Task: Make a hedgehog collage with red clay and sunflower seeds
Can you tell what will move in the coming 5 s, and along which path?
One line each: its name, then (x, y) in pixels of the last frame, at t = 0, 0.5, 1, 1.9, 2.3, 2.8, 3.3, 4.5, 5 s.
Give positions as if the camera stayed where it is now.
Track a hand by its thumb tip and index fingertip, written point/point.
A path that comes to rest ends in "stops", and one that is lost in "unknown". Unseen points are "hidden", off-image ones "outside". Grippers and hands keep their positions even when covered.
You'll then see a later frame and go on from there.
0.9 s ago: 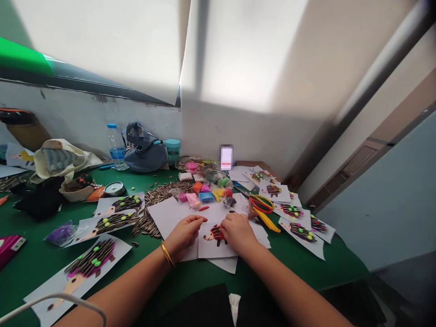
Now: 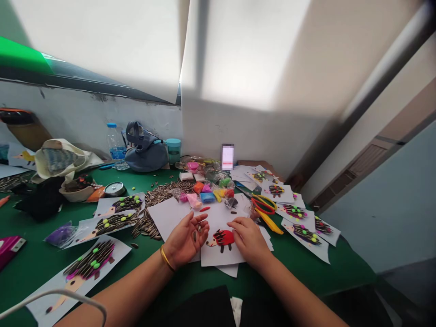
dark slender seed: (198, 228) (201, 229) (229, 225) (230, 227) (224, 233) (218, 233) (217, 235) hidden hidden
dark slender seed: (193, 236) (196, 237) hidden hidden hidden hidden hidden (218, 226) (224, 236)
left hand: (197, 212)/(205, 215) (195, 209)/(210, 214) (203, 228)/(204, 228) (202, 223)/(204, 224) (201, 228)/(204, 226) (201, 230)/(204, 229) (201, 230)/(204, 229) (196, 208)/(208, 213) (203, 219)/(205, 220)
right hand: (234, 232)/(226, 225) (210, 224)/(205, 225) (232, 226)/(230, 225) (235, 228)/(231, 229) (229, 234)/(224, 234) (224, 234)/(220, 236) (222, 234)/(218, 235) (225, 228)/(218, 227) (228, 236)/(223, 237)

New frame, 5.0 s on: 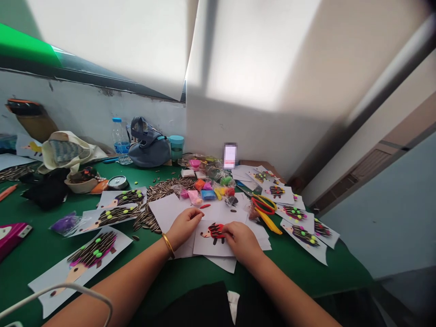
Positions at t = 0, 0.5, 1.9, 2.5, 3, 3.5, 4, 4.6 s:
left hand: (203, 215)/(205, 217) (203, 215)/(204, 217) (199, 219)/(202, 218) (200, 218)/(200, 220) (202, 215)/(201, 217) (201, 215)/(202, 216) (198, 218)/(201, 217) (170, 185)/(166, 185)
right hand: (227, 233)/(222, 234) (222, 233)/(219, 235) (232, 224)/(228, 224) (234, 221)/(230, 221) (238, 219)/(234, 215) (241, 218)/(235, 214) (238, 221)/(232, 218) (237, 222)/(230, 220)

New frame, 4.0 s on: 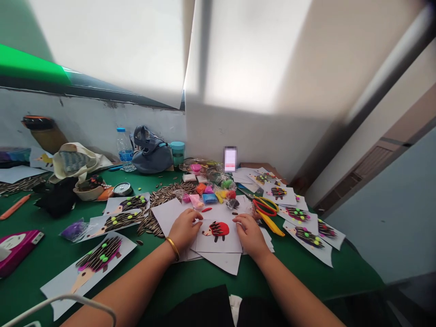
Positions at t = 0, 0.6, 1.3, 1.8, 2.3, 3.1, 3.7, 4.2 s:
small bunch of dark seeds: hidden hidden hidden (191, 216) (197, 222) (194, 220) (199, 225) (206, 232)
left hand: (200, 222)/(203, 220) (172, 190)/(168, 190) (166, 174)/(167, 178) (195, 206)/(193, 207) (204, 211)/(205, 214) (200, 207)/(199, 210) (207, 211)/(205, 215) (217, 220)/(212, 227)
right hand: (239, 224)/(233, 220) (238, 224)/(231, 222) (238, 224)/(232, 223) (238, 225)/(231, 223) (234, 228)/(227, 224) (234, 230)/(227, 226) (238, 227)/(231, 223) (221, 225)/(217, 226)

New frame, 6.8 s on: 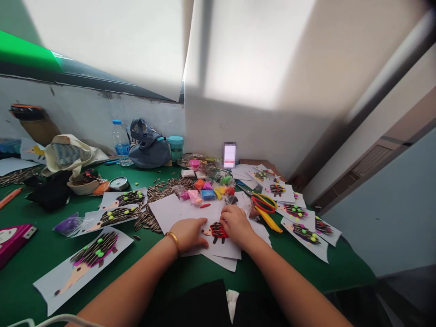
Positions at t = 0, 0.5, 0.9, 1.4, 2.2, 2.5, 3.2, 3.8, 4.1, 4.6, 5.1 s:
small bunch of dark seeds: hidden hidden hidden (198, 221) (204, 234) (206, 231) hidden hidden hidden hidden hidden
dark slender seed: hidden hidden hidden hidden hidden (212, 223) (212, 221) (214, 220) (216, 220) (215, 222) (228, 216)
left hand: (207, 247)/(206, 225) (207, 247)/(206, 224) (207, 246)/(206, 222) (200, 201)/(213, 214) (209, 208)/(215, 233) (214, 213)/(214, 231) (216, 221)/(219, 215) (219, 219)/(222, 225) (220, 217)/(218, 224) (219, 220)/(213, 225) (213, 227)/(210, 218)
right hand: (223, 220)/(220, 223) (223, 220)/(220, 223) (230, 215)/(224, 217) (223, 217)/(216, 216) (210, 232)/(211, 233) (216, 223)/(215, 225) (215, 225)/(214, 224) (210, 234)/(208, 232) (217, 224)/(216, 225) (218, 224)/(216, 225) (232, 216)/(230, 217)

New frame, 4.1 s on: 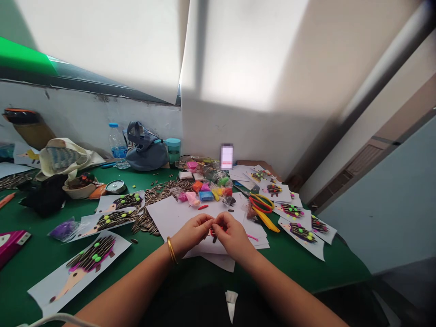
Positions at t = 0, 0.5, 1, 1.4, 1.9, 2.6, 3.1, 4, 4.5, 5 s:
dark slender seed: (213, 222) (213, 223) (226, 217) (222, 223) (220, 225) (219, 225) hidden hidden hidden hidden
left hand: (218, 219)/(216, 226) (217, 221)/(211, 226) (211, 228)/(208, 220) (207, 246)/(206, 227) (208, 246)/(205, 226) (207, 246)/(205, 226) (208, 246)/(205, 227) (202, 209)/(205, 208) (204, 210)/(207, 208) (208, 213)/(207, 214)
right hand: (215, 226)/(213, 227) (216, 225)/(214, 226) (229, 217)/(228, 218) (227, 223)/(224, 225) (225, 223)/(222, 226) (225, 224)/(222, 226) (231, 219)/(227, 220) stops

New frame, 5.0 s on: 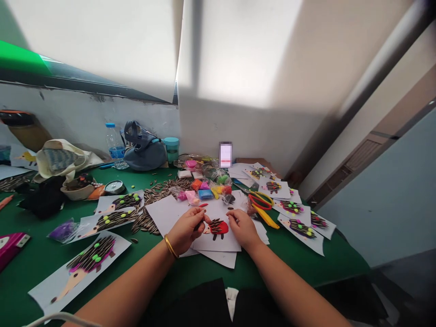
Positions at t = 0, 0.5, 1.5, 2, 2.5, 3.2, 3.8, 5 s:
small bunch of dark seeds: (198, 225) hidden hidden hidden hidden (199, 228) (199, 235) (190, 226)
dark slender seed: hidden hidden hidden hidden hidden (202, 224) (203, 230) (225, 226)
left hand: (207, 211)/(207, 212) (217, 223)/(212, 226) (205, 219)/(207, 217) (205, 220)/(207, 217) (205, 219)/(207, 216) (201, 204)/(212, 218) (204, 207)/(215, 227) (198, 204)/(204, 210)
right hand: (231, 216)/(226, 216) (217, 221)/(216, 225) (225, 223)/(223, 224) (224, 223)/(222, 225) (224, 223)/(223, 225) (209, 224)/(205, 224) (206, 232)/(202, 233) (229, 228)/(226, 229)

